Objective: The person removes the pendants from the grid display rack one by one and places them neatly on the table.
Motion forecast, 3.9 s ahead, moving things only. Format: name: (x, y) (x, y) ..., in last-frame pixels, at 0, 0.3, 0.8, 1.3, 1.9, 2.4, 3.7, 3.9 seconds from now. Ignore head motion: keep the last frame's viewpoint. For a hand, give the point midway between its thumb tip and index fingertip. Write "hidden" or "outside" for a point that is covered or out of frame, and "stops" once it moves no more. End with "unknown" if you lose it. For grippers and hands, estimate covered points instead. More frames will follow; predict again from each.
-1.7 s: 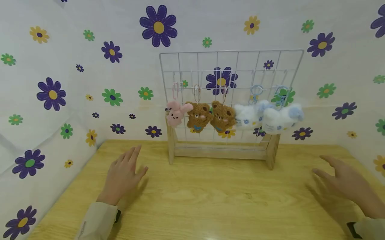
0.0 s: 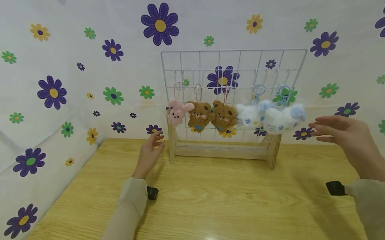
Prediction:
white and blue cat plush pendant: (283, 119) (283, 119) (283, 119) (283, 119) (284, 120) (283, 120) (294, 131) (293, 135)
left hand: (166, 137) (168, 137) (173, 135) stops
right hand: (312, 122) (308, 116) (306, 105) (294, 100) (287, 92) (285, 91) (302, 102) (303, 105)

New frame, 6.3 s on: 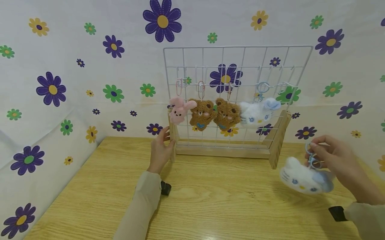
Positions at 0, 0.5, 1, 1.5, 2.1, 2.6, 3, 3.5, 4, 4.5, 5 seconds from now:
white and blue cat plush pendant: (306, 178) (311, 186) (319, 202) (313, 201) (308, 194) stops
right hand: (306, 145) (307, 152) (305, 165) (298, 168) (297, 159) (296, 127) (290, 115) (285, 106) (277, 100) (273, 96) (267, 94)

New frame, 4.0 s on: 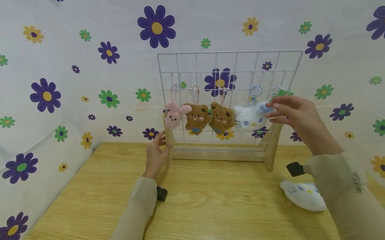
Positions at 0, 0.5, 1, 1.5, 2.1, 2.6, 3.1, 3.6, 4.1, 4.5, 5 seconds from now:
white and blue cat plush pendant: (251, 116) (251, 116) (251, 116) (249, 116) (247, 117) (248, 120) (254, 124) (258, 129) (263, 133) (263, 140) (265, 142)
right hand: (270, 103) (266, 99) (260, 97) (257, 95) (257, 95) (260, 97) (267, 97) (268, 102) (272, 106) (273, 112) (275, 116)

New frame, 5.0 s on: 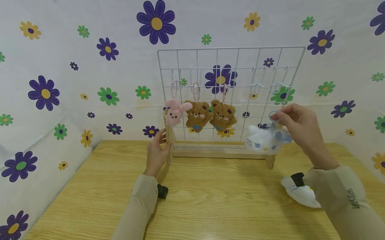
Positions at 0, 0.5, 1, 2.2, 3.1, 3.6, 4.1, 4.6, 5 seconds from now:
white and blue cat plush pendant: (266, 140) (272, 144) (271, 153) (271, 171) (272, 186) (272, 192) (271, 191) (270, 187) (269, 186)
right hand: (276, 114) (281, 116) (279, 123) (273, 139) (270, 152) (266, 158) (264, 158) (263, 158) (265, 152)

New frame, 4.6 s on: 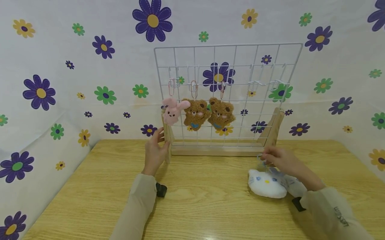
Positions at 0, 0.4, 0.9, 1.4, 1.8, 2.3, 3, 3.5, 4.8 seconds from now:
right hand: (261, 156) (263, 149) (260, 130) (253, 123) (249, 115) (245, 107) (241, 99) (236, 95) (219, 96)

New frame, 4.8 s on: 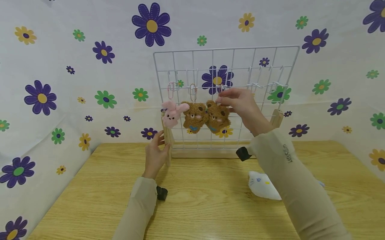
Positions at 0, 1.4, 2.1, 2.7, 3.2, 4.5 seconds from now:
brown bear plush pendant: (218, 117) (223, 118) (225, 131) (229, 141) (232, 148) (235, 160)
right hand: (218, 98) (221, 94) (225, 108) (227, 118) (229, 124) (231, 137)

